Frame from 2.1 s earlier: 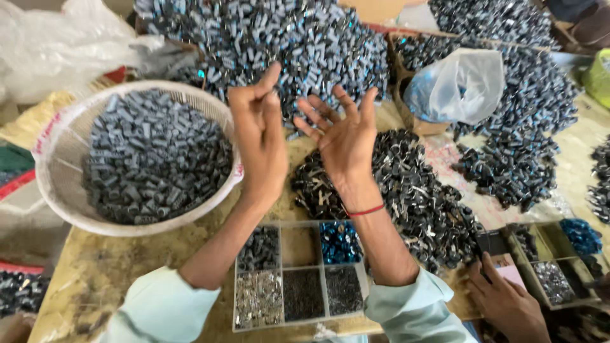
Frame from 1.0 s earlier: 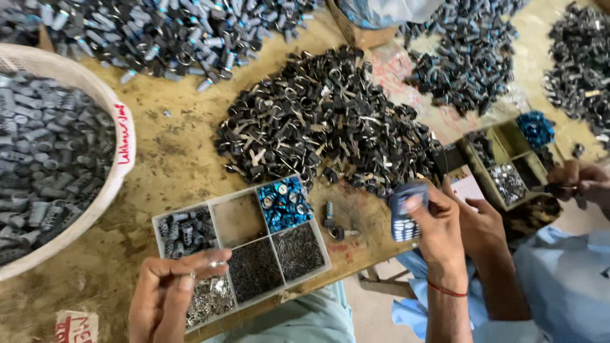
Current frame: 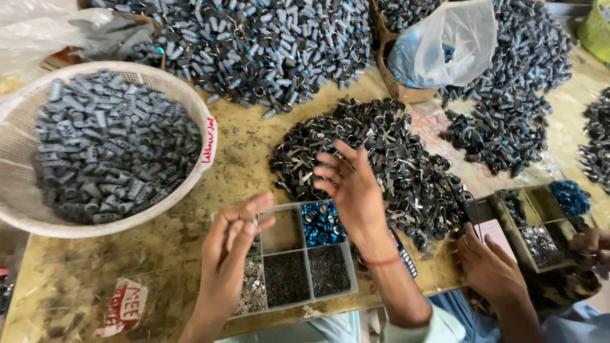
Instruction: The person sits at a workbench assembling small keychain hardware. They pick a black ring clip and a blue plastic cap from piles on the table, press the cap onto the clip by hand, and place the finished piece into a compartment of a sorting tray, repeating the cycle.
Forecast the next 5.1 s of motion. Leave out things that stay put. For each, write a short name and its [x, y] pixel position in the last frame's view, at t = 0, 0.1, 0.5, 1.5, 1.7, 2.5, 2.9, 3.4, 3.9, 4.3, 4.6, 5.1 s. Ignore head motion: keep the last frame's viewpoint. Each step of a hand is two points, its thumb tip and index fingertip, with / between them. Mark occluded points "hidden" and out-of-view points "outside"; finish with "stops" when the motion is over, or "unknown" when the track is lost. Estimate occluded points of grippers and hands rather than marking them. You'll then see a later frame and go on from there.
white earbud charging case: hidden hidden hidden [300, 267] [300, 289] [309, 307] [308, 321] [296, 334] [286, 337] [282, 330] [315, 303] [333, 282]
small metal lock pieces: [243, 220] [241, 193] hidden hidden hidden [264, 285] [246, 297] [235, 303] [223, 311] [229, 307] [244, 293] [266, 308]
left hand: [248, 221]/[257, 216] [237, 190]/[247, 185] [216, 10]/[217, 29] [272, 250]/[269, 249] [270, 268]/[264, 265] [270, 289]/[258, 284] [266, 292]/[256, 287] [253, 300]/[245, 295] [243, 306]/[233, 302] [248, 303]/[239, 299] [248, 298]/[242, 292] [261, 307]/[263, 305]
right hand: [365, 153]/[334, 145] [350, 125]/[316, 123] [357, 17]/[311, 40] [303, 287]/[306, 250] [304, 305]/[300, 276] [338, 335]/[342, 308] [465, 249]/[461, 240] [501, 242]/[481, 224] [367, 315]/[369, 263] outside/[286, 311] [315, 335]/[320, 287] [336, 314]/[343, 269]

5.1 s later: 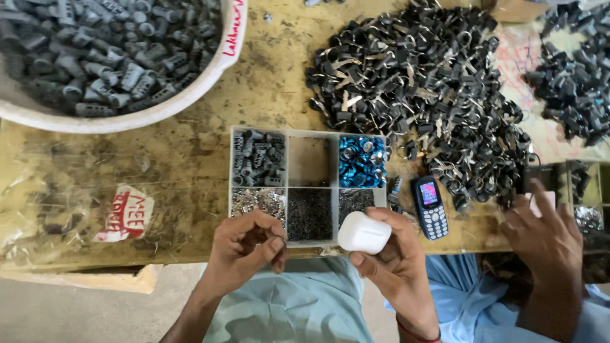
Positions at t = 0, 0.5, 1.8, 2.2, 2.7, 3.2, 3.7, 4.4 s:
black keypad mobile phone: [430, 208] [430, 208] [430, 208] [429, 205] [402, 210] [402, 210] [404, 208] [406, 201]
white earbud charging case: [364, 233] [270, 244] [173, 186] stops
small metal lock pieces: [282, 241] [257, 275] [238, 238] [290, 238] stops
left hand: [277, 239]/[279, 237] [252, 274]/[252, 272] [252, 234]/[254, 228] [288, 237]/[291, 234] [288, 241]/[291, 238] stops
right hand: [355, 260]/[372, 216] [278, 267]/[285, 219] [391, 223]/[387, 193] [430, 216]/[447, 204] [411, 221]/[414, 211] [410, 220]/[416, 210] [402, 219]/[420, 200] [384, 227]/[387, 212]

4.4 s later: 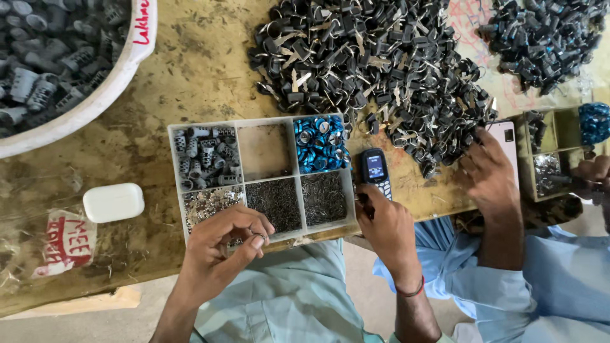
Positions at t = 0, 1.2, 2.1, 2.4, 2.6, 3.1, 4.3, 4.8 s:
black keypad mobile phone: [376, 176] [376, 181] [361, 178] stops
lock cylinder with blue cap and black key: hidden [437, 175] [400, 176] [400, 176] [400, 176] [400, 176] [400, 176] [389, 168]
small metal lock pieces: [261, 237] [266, 239] [264, 236] [264, 236] [265, 237] [262, 240] [269, 239] [279, 240]
left hand: [259, 238]/[262, 234] [263, 240]/[265, 237] [261, 239]/[265, 235] [261, 238]/[266, 235] [262, 237]/[266, 234] [259, 241]/[263, 239] [264, 243]/[266, 240] [273, 244]/[274, 240]
right hand: [357, 205]/[358, 190] [440, 184]/[444, 181] [365, 196]/[373, 180] [366, 194]/[370, 177] [368, 190]/[373, 175] [368, 190]/[376, 178] [418, 180]/[426, 173] [392, 179]/[401, 165]

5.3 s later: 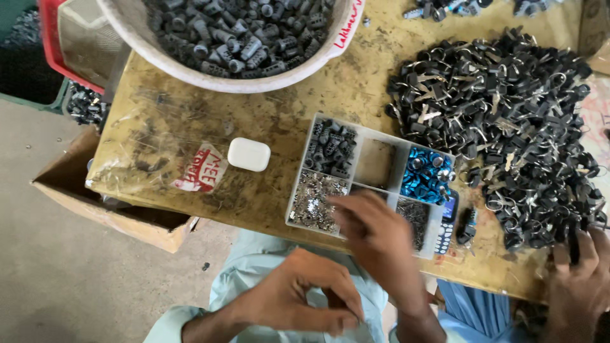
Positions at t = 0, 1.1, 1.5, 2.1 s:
white earbud charging case: [249, 154] [345, 233] hidden hidden
small metal lock pieces: [360, 322] [344, 261] [340, 243] [341, 251]
left hand: [348, 319]/[351, 313] [329, 332]/[328, 325] [333, 243]/[338, 240] [333, 246]/[338, 245]
right hand: [559, 240]/[578, 228] [597, 270]/[605, 260] outside outside

